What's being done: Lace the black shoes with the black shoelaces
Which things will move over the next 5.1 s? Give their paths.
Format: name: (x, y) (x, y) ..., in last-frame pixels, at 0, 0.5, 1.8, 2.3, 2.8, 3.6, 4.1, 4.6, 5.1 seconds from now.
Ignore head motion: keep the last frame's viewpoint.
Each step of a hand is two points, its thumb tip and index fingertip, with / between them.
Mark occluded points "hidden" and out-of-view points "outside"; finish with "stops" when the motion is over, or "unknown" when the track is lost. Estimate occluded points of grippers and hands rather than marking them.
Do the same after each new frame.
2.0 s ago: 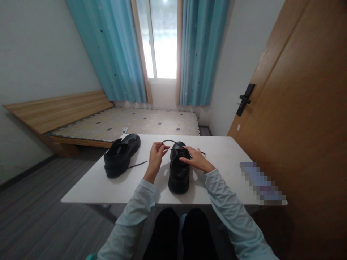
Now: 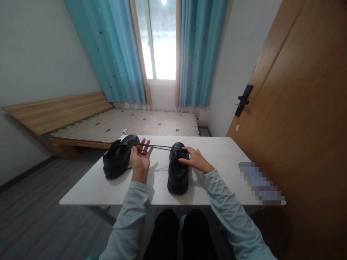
black leather shoe: (178, 170) (177, 169) (178, 170) (177, 170) (177, 170) (178, 171) (178, 174) (178, 178) (178, 178)
black shoelace: (155, 147) (159, 159) (146, 151) (154, 150) (158, 161) (138, 162) stops
left hand: (134, 145)/(141, 147) (154, 143)/(153, 145) (135, 146)/(138, 146) (157, 147)/(157, 145) (156, 159)/(157, 158) (161, 150)/(163, 148) (178, 165)/(179, 167) (180, 169)/(181, 168) (181, 169)/(180, 169)
right hand: (179, 160)/(181, 149) (179, 160)/(181, 149) (179, 160)/(181, 150) (178, 160)/(180, 150) (179, 160)/(180, 150) (178, 159)/(180, 150) (181, 155)/(179, 151) (182, 155)/(179, 151) (184, 154)/(180, 152)

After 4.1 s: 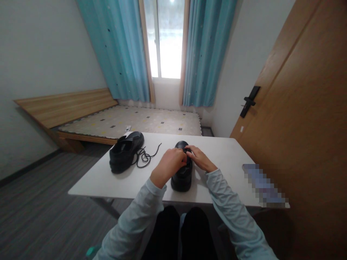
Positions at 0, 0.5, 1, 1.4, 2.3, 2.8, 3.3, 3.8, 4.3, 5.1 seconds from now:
left hand: (184, 162)/(185, 164) (185, 166)/(186, 165) (186, 166)/(185, 166) (185, 167)/(185, 166) (185, 162)/(188, 165) (186, 162)/(185, 163) (188, 156)/(187, 156) (191, 156)/(191, 156) (189, 150)/(188, 150) (142, 100)/(137, 99)

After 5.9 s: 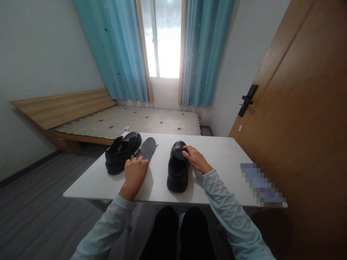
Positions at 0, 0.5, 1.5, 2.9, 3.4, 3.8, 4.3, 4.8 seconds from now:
black leather shoe: (178, 168) (179, 167) (162, 150) (144, 146) (144, 150) stops
left hand: (144, 163)/(145, 166) (181, 172)/(178, 164) (158, 161)/(161, 155) (152, 157)/(150, 149) (183, 169)/(186, 164) (184, 172)/(188, 166) (173, 161)/(175, 161) (146, 151)/(147, 148)
right hand: (183, 151)/(182, 149) (183, 152)/(182, 149) (184, 150)/(182, 149) (184, 155)/(182, 156) (184, 155)/(183, 157) (186, 159)/(183, 160) stops

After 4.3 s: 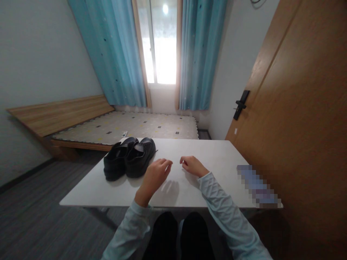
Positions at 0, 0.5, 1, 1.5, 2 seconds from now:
black leather shoe: (140, 157) (140, 157) (143, 155) (144, 155) (145, 149)
left hand: (170, 165)/(172, 165) (143, 157)/(144, 154) (142, 164)/(141, 157) (142, 162)/(142, 155) (149, 159)/(151, 154)

